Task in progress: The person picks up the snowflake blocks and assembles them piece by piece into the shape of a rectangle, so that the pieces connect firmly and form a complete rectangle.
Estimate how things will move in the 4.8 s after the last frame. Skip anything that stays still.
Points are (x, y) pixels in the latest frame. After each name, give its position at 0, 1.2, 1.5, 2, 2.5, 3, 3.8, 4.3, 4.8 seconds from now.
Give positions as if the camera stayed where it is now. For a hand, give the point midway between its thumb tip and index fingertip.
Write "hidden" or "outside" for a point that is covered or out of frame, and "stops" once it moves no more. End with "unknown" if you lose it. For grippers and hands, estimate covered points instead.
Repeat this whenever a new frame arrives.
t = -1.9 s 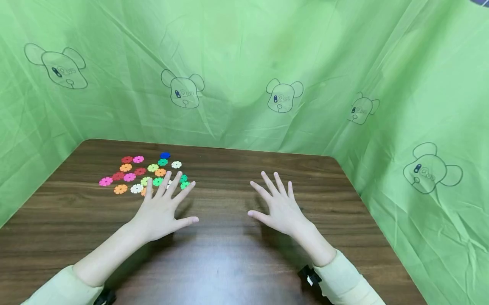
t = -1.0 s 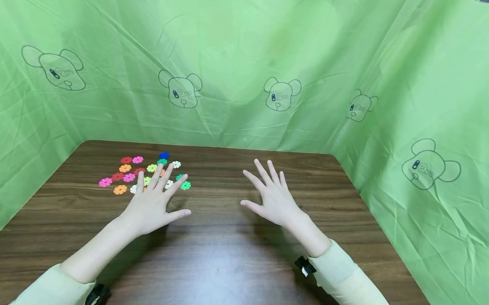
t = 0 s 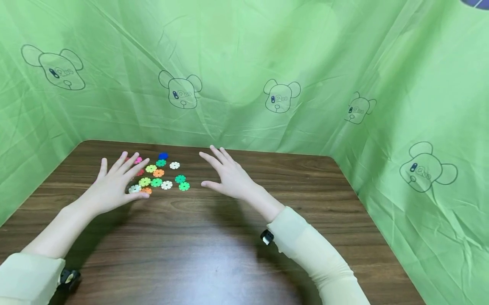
orange snowflake block: (147, 191) (146, 191) (144, 192) (143, 193) (144, 190) (154, 182) (190, 173) (215, 178) (225, 181)
bright green snowflake block: (184, 186) (184, 186) (187, 189) (191, 190) (199, 189) (219, 183) (242, 173) (242, 175) (237, 182)
left hand: (145, 178) (141, 191) (139, 193) (137, 194) (138, 191) (151, 182) (190, 174) (215, 179) (225, 183)
right hand: (199, 168) (180, 189) (182, 191) (186, 192) (194, 190) (212, 182) (235, 171) (238, 173) (233, 179)

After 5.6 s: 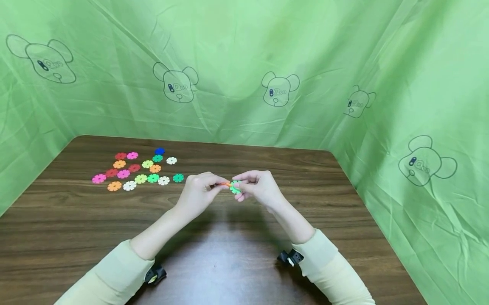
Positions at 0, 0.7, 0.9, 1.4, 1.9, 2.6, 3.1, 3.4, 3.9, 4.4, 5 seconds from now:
orange snowflake block: (228, 184) (231, 189) (235, 189) (248, 179) (250, 176) (245, 177) (243, 178) (241, 177) (236, 177) (229, 180) (225, 185)
bright green snowflake block: (235, 187) (239, 191) (244, 190) (255, 184) (259, 179) (254, 181) (254, 178) (251, 177) (247, 176) (240, 179) (236, 183)
teal green snowflake block: (178, 178) (178, 178) (178, 178) (178, 178) (178, 178) (178, 179) (177, 179) (181, 176) (193, 174) (204, 179) (213, 184)
left hand: (227, 187) (229, 191) (223, 188) (191, 173) (170, 169) (176, 180) (175, 179) (179, 175) (191, 173) (202, 178) (210, 184)
right hand: (232, 184) (235, 188) (239, 187) (252, 181) (252, 177) (241, 179) (239, 180) (237, 179) (232, 178) (227, 182) (223, 187)

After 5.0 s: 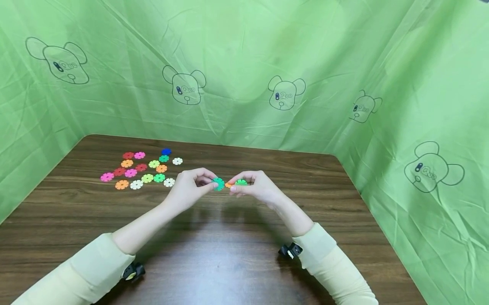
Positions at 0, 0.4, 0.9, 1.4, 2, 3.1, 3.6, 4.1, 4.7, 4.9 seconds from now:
orange snowflake block: (230, 186) (228, 188) (230, 187) (233, 189) (244, 180) (256, 178) (256, 178) (254, 180) (254, 179) (257, 176)
bright green snowflake block: (241, 184) (239, 185) (242, 184) (245, 185) (254, 179) (266, 176) stops
teal green snowflake block: (219, 184) (220, 186) (224, 185) (227, 188) (234, 180) (247, 179) (247, 179) (244, 182) (245, 180) (246, 178)
left hand: (216, 184) (218, 186) (221, 185) (224, 187) (209, 178) (168, 178) (167, 181) (166, 182) (170, 176) (175, 175)
right hand: (228, 188) (226, 190) (228, 188) (230, 189) (239, 182) (249, 175) stops

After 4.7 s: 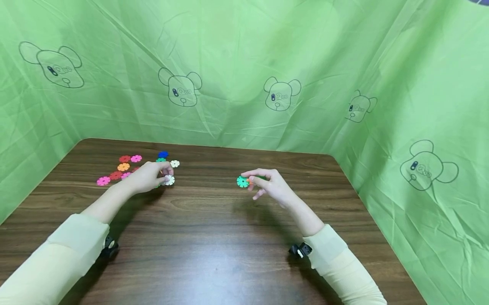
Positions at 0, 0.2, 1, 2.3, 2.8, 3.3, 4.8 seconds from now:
bright green snowflake block: (261, 179) (263, 178) (261, 179) (251, 184) stops
teal green snowflake block: (242, 181) (243, 179) (241, 179) (231, 181) (232, 183) (234, 183) (232, 187)
white snowflake block: (169, 180) (174, 179) (196, 172) (220, 180) (223, 181) stops
left hand: (167, 178) (172, 178) (194, 170) (218, 179) (220, 180) stops
right hand: (244, 178) (244, 177) (240, 180) (230, 184) (231, 185) stops

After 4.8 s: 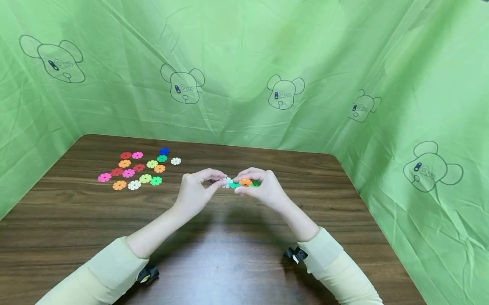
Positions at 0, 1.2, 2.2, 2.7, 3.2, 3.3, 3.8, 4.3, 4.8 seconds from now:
orange snowflake block: (245, 182) (263, 180) (263, 185) (265, 180) (260, 179) (259, 179) (254, 177) (251, 178) hidden
bright green snowflake block: (256, 184) (270, 183) hidden hidden hidden hidden hidden hidden hidden
teal green snowflake block: (235, 186) (253, 180) (253, 181) (255, 178) (251, 177) (250, 177) (244, 175) (241, 177) (242, 179)
white snowflake block: (227, 182) (243, 176) (243, 178) (245, 178) (240, 178) (239, 177) (232, 176) (230, 179) (231, 180)
bright green snowflake block: (156, 180) (156, 180) (158, 181) (168, 175) (194, 171) (199, 169) (215, 169) (220, 174) (223, 177)
left hand: (225, 180) (159, 176) (157, 180) (168, 173) (192, 169) (196, 168) (213, 169) (220, 174) (223, 176)
right hand: (233, 187) (248, 182) (245, 184) (244, 181) (240, 178) (239, 179) (232, 177) (229, 180) (230, 182)

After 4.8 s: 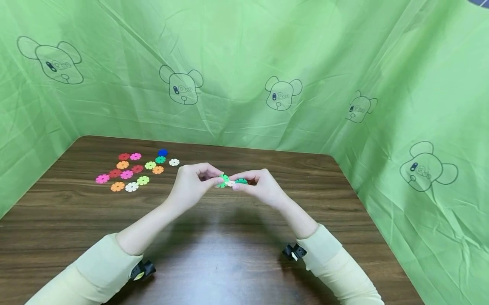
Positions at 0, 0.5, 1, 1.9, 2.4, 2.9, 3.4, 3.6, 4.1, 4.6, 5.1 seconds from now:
orange snowflake block: hidden hidden hidden hidden (258, 192) (262, 191) (266, 183) hidden hidden hidden hidden
teal green snowflake block: (241, 181) (249, 179) (255, 180) (254, 184) (252, 185) (256, 185) (258, 181) (258, 180) (255, 180) (251, 180) (250, 182)
white snowflake block: (231, 183) (240, 179) (246, 178) (246, 180) (246, 180) (249, 179) (251, 179) (251, 179) (248, 178) (243, 178) (241, 181)
bright green snowflake block: (223, 181) (230, 177) (237, 174) (238, 176) (238, 175) (242, 175) (241, 177) (241, 177) (238, 177) (233, 177) (230, 181)
white snowflake block: hidden hidden hidden (132, 187) (131, 186) (131, 181) (145, 174) (152, 171) (181, 165) (207, 170) (219, 178)
left hand: (222, 178) (214, 177) (173, 173) (129, 183) (129, 186) (130, 181) (143, 173) (152, 170) (177, 164) (204, 168) (217, 177)
right hand: (230, 185) (238, 180) (245, 180) (244, 178) (244, 176) (246, 173) (242, 179) (241, 179) (237, 179) (233, 179) (230, 183)

